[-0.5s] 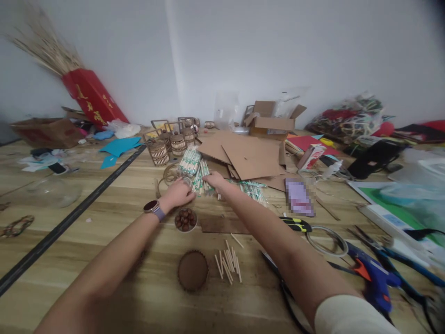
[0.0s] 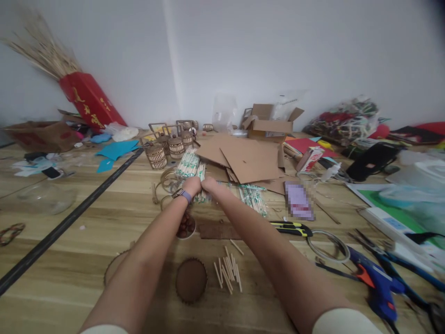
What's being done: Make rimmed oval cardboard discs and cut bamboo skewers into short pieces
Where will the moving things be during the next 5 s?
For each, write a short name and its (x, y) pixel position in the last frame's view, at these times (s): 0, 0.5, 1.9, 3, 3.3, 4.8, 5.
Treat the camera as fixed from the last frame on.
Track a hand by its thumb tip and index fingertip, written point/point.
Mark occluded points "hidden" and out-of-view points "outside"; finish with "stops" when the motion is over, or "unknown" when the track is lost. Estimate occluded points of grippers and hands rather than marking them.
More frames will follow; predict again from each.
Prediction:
green-printed pack of bamboo sticks: (201, 181) (202, 197) stops
bamboo stick: hidden hidden (204, 264) (234, 313) (244, 329) (264, 274) (265, 272)
bamboo stick: hidden hidden (218, 272) (257, 329) outside (273, 304) (273, 304)
thin plastic stick wrapper: hidden hidden (235, 314) outside hidden hidden hidden
left hand: (204, 188)/(202, 183) (207, 191)/(204, 186) (228, 286)/(234, 299) unknown

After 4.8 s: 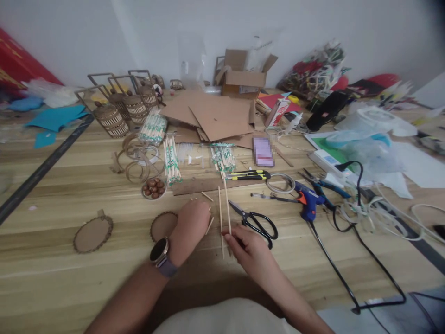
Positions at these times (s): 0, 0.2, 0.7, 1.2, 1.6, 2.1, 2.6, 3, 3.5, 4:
blue-handled pliers: (321, 184) (321, 184) (321, 184) (321, 184) (321, 184) (319, 183) (329, 181) (307, 184) (227, 214) (239, 225)
bamboo stick: (227, 210) (229, 209) (243, 205) (209, 202) (203, 205) (197, 210) (194, 212) (203, 206) (210, 201) (203, 212)
short bamboo piece: hidden hidden hidden (211, 237) (210, 236) (202, 242) (200, 246) (210, 241) (215, 245) (200, 252)
left hand: (205, 212)/(206, 218) (205, 216)/(205, 222) (222, 241)/(221, 249) (220, 227)/(218, 238) (217, 228)/(219, 236) (206, 233)/(207, 241) (203, 236)/(206, 243) (216, 234)/(218, 244) (219, 247)/(222, 259) (207, 242)/(211, 250)
right hand: (226, 232)/(227, 249) (225, 232)/(225, 246) (218, 231)/(223, 240) (212, 241)/(215, 220) (209, 244)/(210, 224) (314, 189)/(312, 194) (318, 179)/(327, 187) (314, 189)/(302, 193) (227, 231)/(228, 228) (237, 250)/(232, 236)

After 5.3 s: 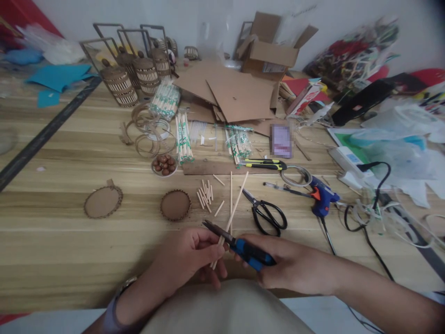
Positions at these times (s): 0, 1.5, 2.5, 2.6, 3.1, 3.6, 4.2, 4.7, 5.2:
blue-handled pliers: (238, 246) (232, 242) (242, 233) (246, 229) (231, 214) (245, 218) (231, 223) (230, 221) (236, 217)
bamboo stick: (232, 215) (231, 210) (206, 174) (227, 195) (254, 204) (255, 198) (238, 201) (209, 195) (197, 185)
short bamboo piece: (217, 251) (216, 237) (191, 210) (193, 212) (198, 218) (204, 224) (212, 239) (206, 220) (202, 213)
left hand: (231, 247)/(229, 258) (223, 236)/(221, 255) (197, 211)/(200, 222) (204, 221)/(204, 234) (208, 224)/(210, 233) (215, 212)/(211, 227) (231, 230)/(224, 241) (219, 208)/(215, 217) (210, 201)/(212, 209)
right hand: (264, 283)/(239, 266) (252, 276)/(226, 256) (241, 245)/(238, 244) (241, 233)/(233, 229) (223, 217)/(226, 217) (228, 219)/(233, 222) (222, 226)/(211, 217) (213, 229)/(215, 203) (213, 222)/(220, 204)

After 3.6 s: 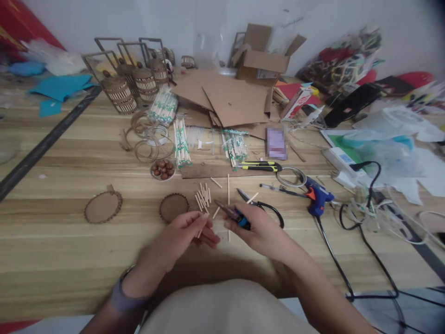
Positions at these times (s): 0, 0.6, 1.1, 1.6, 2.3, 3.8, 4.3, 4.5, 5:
blue-handled pliers: (237, 217) (225, 222) (223, 219) (229, 214) (216, 240) (231, 241) (230, 239) (229, 239) (227, 234)
bamboo stick: (250, 199) (234, 203) (206, 197) (194, 188) (198, 187) (228, 215) (227, 214) (227, 214) (225, 209)
short bamboo piece: (202, 226) (209, 241) (204, 222) (199, 216) (200, 215) (212, 244) (213, 238) (213, 237) (210, 229)
left hand: (212, 214)/(209, 229) (227, 231)/(222, 243) (215, 209)/(213, 219) (207, 203)/(209, 212) (210, 204)/(209, 213) (222, 236)/(227, 260) (219, 235)/(217, 261) (218, 232)/(213, 262) (213, 224)/(214, 244)
right hand: (225, 220)/(230, 223) (219, 228)/(209, 219) (210, 231)/(212, 205) (211, 224)/(217, 206) (215, 255)/(202, 243) (243, 269)/(232, 258) (240, 264)/(229, 256) (240, 265)/(229, 255) (233, 258)/(222, 249)

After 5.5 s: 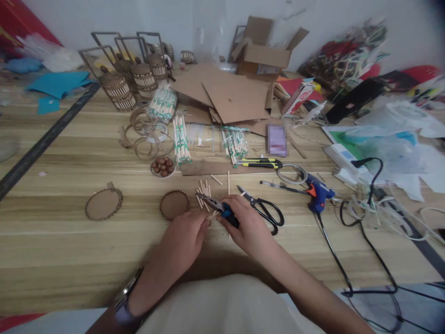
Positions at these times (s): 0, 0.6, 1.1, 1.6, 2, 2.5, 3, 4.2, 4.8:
blue-handled pliers: (223, 210) (219, 202) (223, 213) (222, 209) (218, 213) (247, 225) (247, 232) (235, 227) (232, 228)
bamboo stick: (218, 213) (214, 209) (215, 224) (212, 217) (215, 194) (213, 201) (216, 204) (227, 212) (226, 212)
left hand: (204, 221)/(210, 226) (201, 216)/(204, 227) (220, 218)/(220, 231) (214, 213)/(215, 228) (221, 208)/(221, 217) (214, 209)/(217, 219) (219, 214)/(217, 224) (226, 224)/(222, 237) (224, 224)/(222, 242)
right hand: (221, 214)/(218, 209) (220, 208)/(222, 208) (222, 222)/(210, 206) (215, 216)/(210, 194) (211, 224)/(210, 197) (242, 236)/(239, 233) (249, 244)/(245, 244) (237, 246)/(233, 242) (233, 247)/(228, 241)

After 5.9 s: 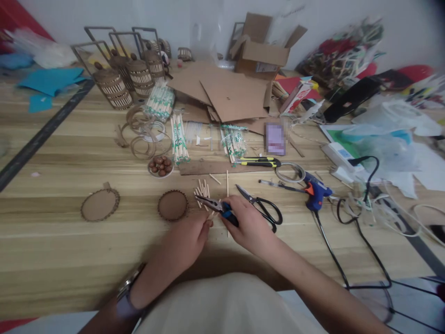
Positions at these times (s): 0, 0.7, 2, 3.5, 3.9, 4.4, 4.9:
blue-handled pliers: (222, 209) (216, 207) (220, 208) (232, 194) (242, 192) (249, 189) (236, 204)
bamboo stick: (227, 187) (227, 187) (227, 187) (233, 202) (238, 196) (238, 197) (205, 184)
left hand: (206, 222)/(210, 229) (193, 218)/(199, 221) (215, 207)/(213, 217) (205, 206)/(206, 210) (206, 200)/(208, 202) (227, 224)/(220, 228) (216, 209)/(217, 217)
right hand: (224, 215)/(219, 209) (220, 213)/(219, 211) (208, 224)/(208, 203) (233, 202)/(232, 197) (238, 202)/(235, 201) (238, 197)/(237, 196) (217, 215)/(221, 199)

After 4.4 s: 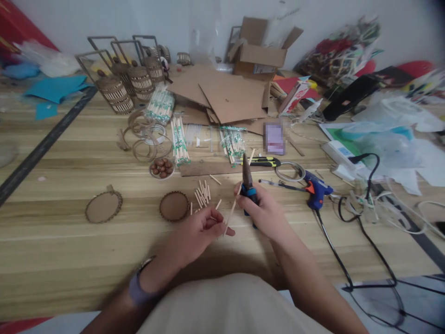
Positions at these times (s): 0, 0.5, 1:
blue-handled pliers: (248, 188) (236, 204) (228, 211)
bamboo stick: (237, 196) (205, 184) (204, 186)
left hand: (228, 223)/(221, 227) (217, 209)/(218, 217) (219, 210)/(217, 220)
right hand: (238, 196)/(237, 195) (218, 215)/(222, 199) (214, 223)/(220, 206)

